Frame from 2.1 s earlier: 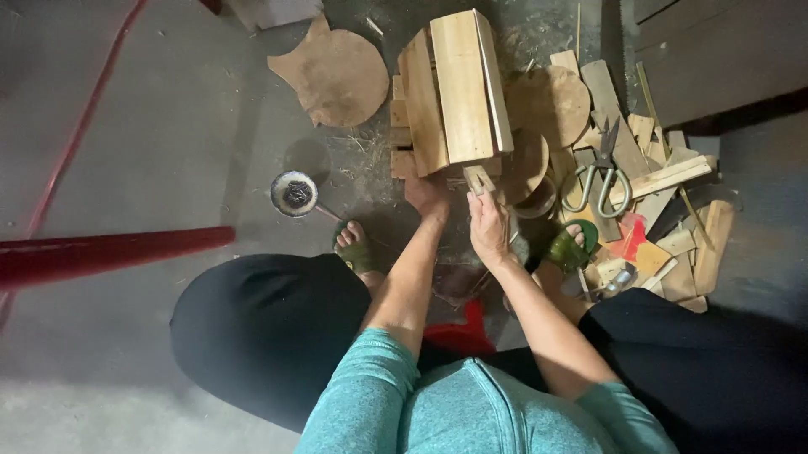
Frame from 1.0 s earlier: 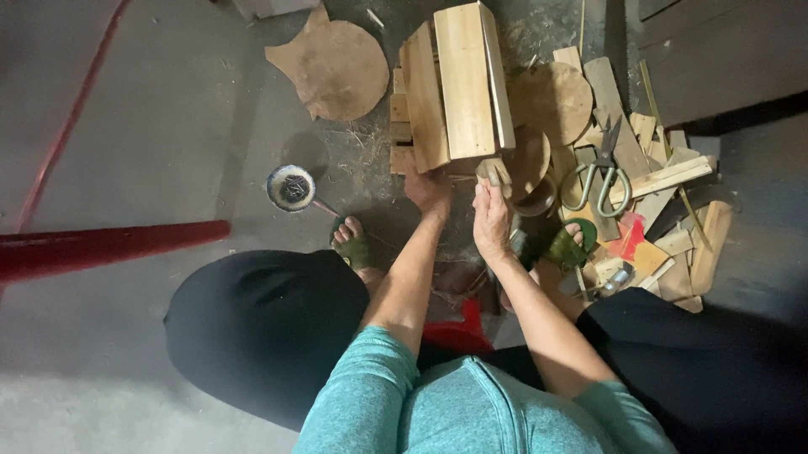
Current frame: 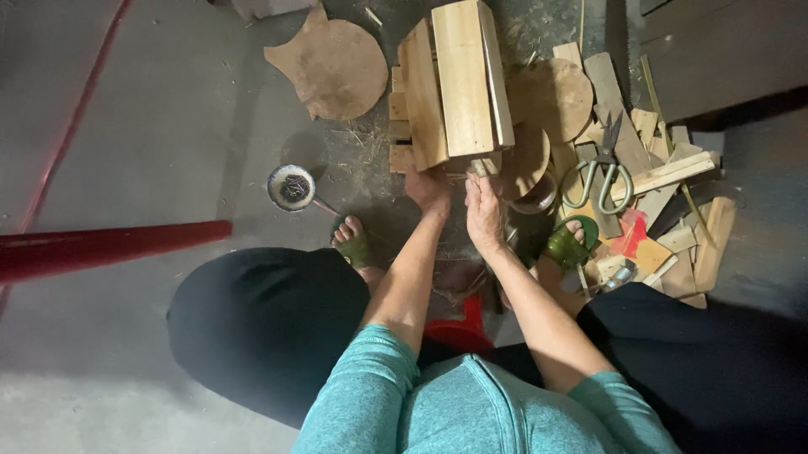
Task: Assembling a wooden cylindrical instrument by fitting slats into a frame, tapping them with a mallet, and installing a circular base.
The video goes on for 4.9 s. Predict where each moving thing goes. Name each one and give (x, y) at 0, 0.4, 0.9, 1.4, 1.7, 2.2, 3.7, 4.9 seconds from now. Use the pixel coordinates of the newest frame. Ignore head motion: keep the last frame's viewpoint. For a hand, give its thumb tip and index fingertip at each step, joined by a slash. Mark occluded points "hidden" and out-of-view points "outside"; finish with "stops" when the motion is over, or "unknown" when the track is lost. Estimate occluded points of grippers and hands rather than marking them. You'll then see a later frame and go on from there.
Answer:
claw hammer with grey grip: (489, 197) (494, 202) (489, 197) (492, 201) (491, 200) (515, 211) (595, 193) (483, 208)
right hand: (469, 179)/(467, 175) (476, 184)/(473, 180) (473, 182)/(472, 179) (475, 181)/(474, 174) (472, 187)/(472, 184) (492, 195)/(494, 194) (589, 172)/(573, 181) (477, 199)/(471, 203)

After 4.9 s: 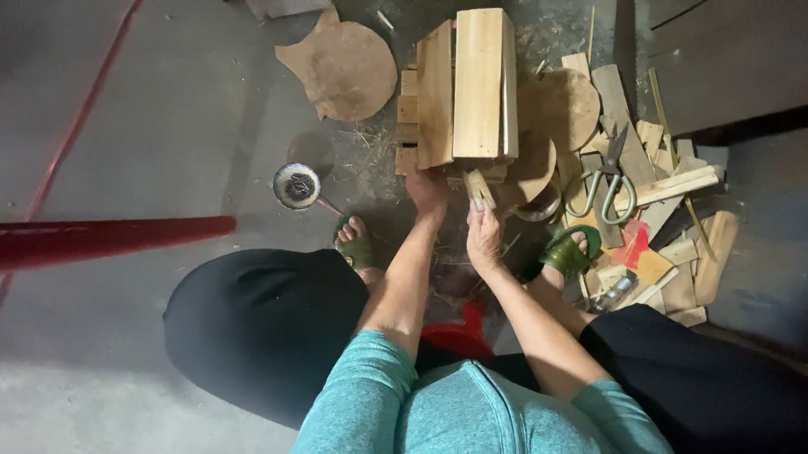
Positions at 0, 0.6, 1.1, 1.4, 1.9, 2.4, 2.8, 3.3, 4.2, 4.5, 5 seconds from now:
wooden slat cylinder: (467, 88) (468, 89) (469, 88) (468, 87) (467, 87) (470, 78) (469, 71) (466, 71) (598, 63) (559, 82) (502, 110)
claw hammer with grey grip: (485, 214) (498, 220) (488, 212) (484, 213) (505, 218) (628, 186) (610, 210) (610, 225) stops
left hand: (435, 161)/(427, 149) (435, 162)/(431, 157) (435, 163)/(432, 158) (436, 166)/(432, 159) (437, 164)/(434, 160) (439, 147)/(430, 141) (439, 143)/(430, 133) (435, 129)/(436, 141) (498, 130)/(504, 76) (484, 144)/(478, 99) (444, 146)/(437, 106)
right hand: (480, 205)/(473, 209) (491, 209)/(480, 213) (483, 205)/(477, 206) (480, 210)/(474, 207) (489, 217)/(479, 223) (622, 169)/(628, 162) (592, 194)/(609, 184) (481, 110)/(518, 31) (677, 76)/(673, 26) (612, 104)/(607, 69) (539, 128)/(540, 110)

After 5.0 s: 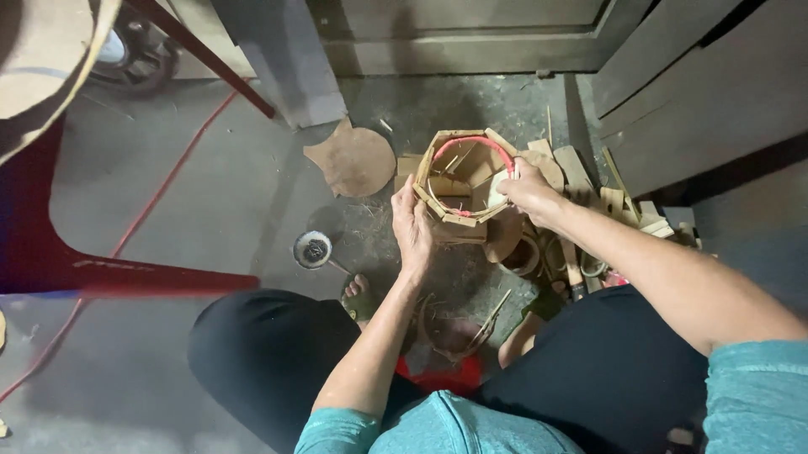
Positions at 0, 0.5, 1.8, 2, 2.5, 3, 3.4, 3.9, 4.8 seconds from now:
left hand: (418, 201)/(411, 173) (444, 209)/(411, 181) (441, 180)/(427, 164) (441, 179)/(429, 163) (453, 186)/(420, 156) (440, 196)/(416, 157) (423, 191)/(412, 153) (423, 193)/(415, 152) (427, 190)/(417, 162)
right hand: (500, 190)/(500, 177) (480, 192)/(521, 144) (462, 152)/(451, 130) (500, 137)/(502, 124) (503, 175)/(520, 189) (496, 157)/(491, 150) (495, 163)/(479, 145) (493, 166)/(478, 151) (483, 167)/(472, 139)

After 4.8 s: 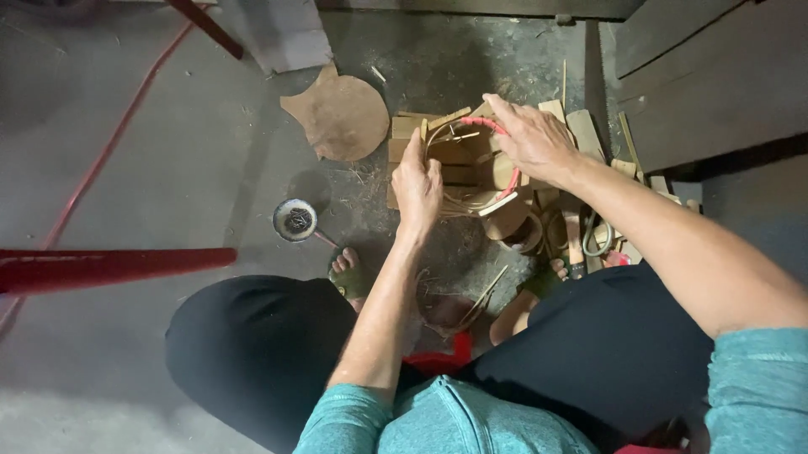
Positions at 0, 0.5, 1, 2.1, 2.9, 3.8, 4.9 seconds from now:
wooden slat cylinder: (470, 160) (476, 135) (461, 138) (446, 140) (435, 131) (432, 119) (425, 123)
claw hammer with grey grip: (576, 256) (576, 256) (576, 256) (576, 256) (576, 256) (575, 264) (583, 201)
left hand: (432, 164)/(421, 128) (431, 139)/(405, 125) (433, 169)/(409, 126) (476, 161)/(473, 174) (456, 176)/(442, 166) (449, 177)/(442, 171) (438, 178)/(439, 170)
right hand: (500, 139)/(488, 104) (516, 140)/(523, 103) (495, 148)/(513, 115) (475, 131)/(482, 124) (527, 160)/(532, 140) (560, 259)/(577, 254) (539, 183)/(559, 204)

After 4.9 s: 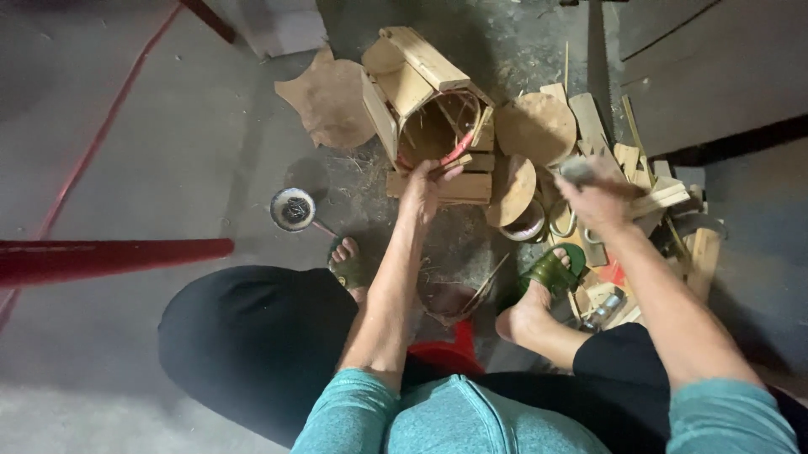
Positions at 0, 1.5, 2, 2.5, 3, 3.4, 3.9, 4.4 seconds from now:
wooden slat cylinder: (427, 105) (444, 99) (454, 106) (447, 100) (451, 104) (449, 102) (451, 103) (458, 106)
claw hammer with grey grip: (591, 183) (495, 104) (515, 156) (514, 181) (508, 153) (503, 147) (508, 179) (514, 170)
left hand: (441, 161)/(441, 154) (455, 181)/(440, 166) (452, 180)/(440, 170) (443, 181)/(438, 180) (446, 179)/(445, 176) (439, 177)/(437, 172) (444, 174)/(445, 173) (447, 181)/(449, 175)
right hand: (544, 165)/(564, 187) (479, 115)/(481, 117) (491, 138)/(494, 164) (496, 157)/(497, 180) (494, 132)/(491, 156) (496, 122)/(492, 150) (502, 152)/(495, 179) (512, 144)/(503, 169)

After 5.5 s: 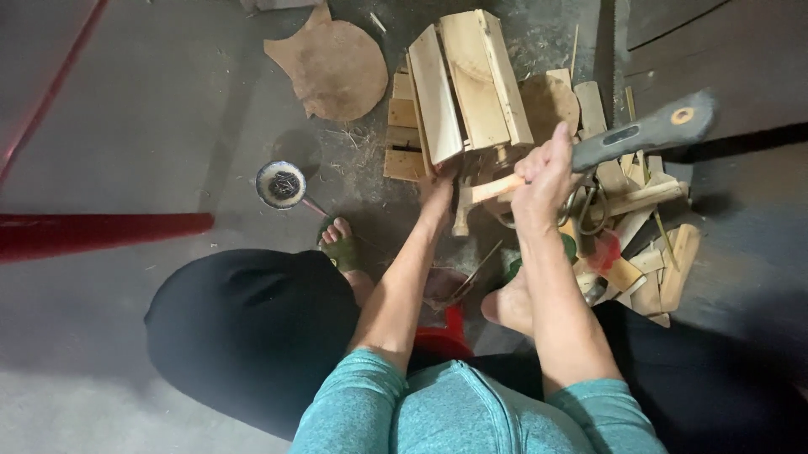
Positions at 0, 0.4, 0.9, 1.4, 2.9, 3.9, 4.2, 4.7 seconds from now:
wooden slat cylinder: (467, 91) (464, 85) (465, 84) (476, 93) (458, 89) (441, 86) (450, 97) (440, 93)
claw hammer with grey grip: (568, 160) (530, 183) (564, 160) (556, 164) (539, 173) (527, 195) (523, 206) (558, 206)
left hand: (456, 159)/(446, 163) (457, 166)/(455, 158) (456, 163)/(453, 158) (461, 168)/(454, 157) (450, 161)/(453, 164) (441, 156)/(435, 158) (430, 170)/(423, 174) (439, 158)/(435, 155)
right hand: (573, 124)/(548, 164) (506, 153)/(505, 186) (551, 127)/(540, 164) (534, 131)/(530, 165) (520, 145)/(512, 182) (501, 165)/(500, 195) (506, 184)/(505, 200) (543, 173)/(537, 206)

